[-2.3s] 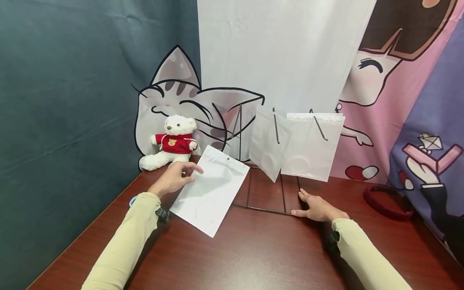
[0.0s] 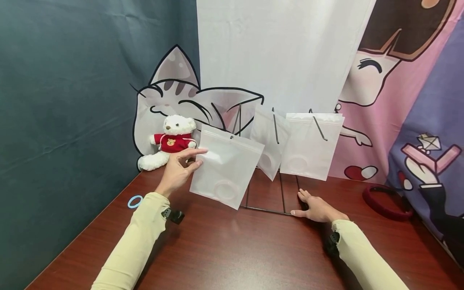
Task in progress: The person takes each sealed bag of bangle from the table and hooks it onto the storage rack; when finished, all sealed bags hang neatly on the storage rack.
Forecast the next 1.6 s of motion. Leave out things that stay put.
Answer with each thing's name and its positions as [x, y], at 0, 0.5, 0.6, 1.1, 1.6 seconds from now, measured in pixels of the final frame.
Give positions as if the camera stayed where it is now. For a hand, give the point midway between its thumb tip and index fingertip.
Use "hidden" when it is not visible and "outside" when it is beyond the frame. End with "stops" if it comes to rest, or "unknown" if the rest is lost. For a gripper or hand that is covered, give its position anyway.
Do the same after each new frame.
white sealed bag with bangle: [226, 166] [227, 159] [228, 157] [231, 146] [232, 138]
left hand: [203, 157] [207, 153] [208, 152] [213, 142] [217, 134]

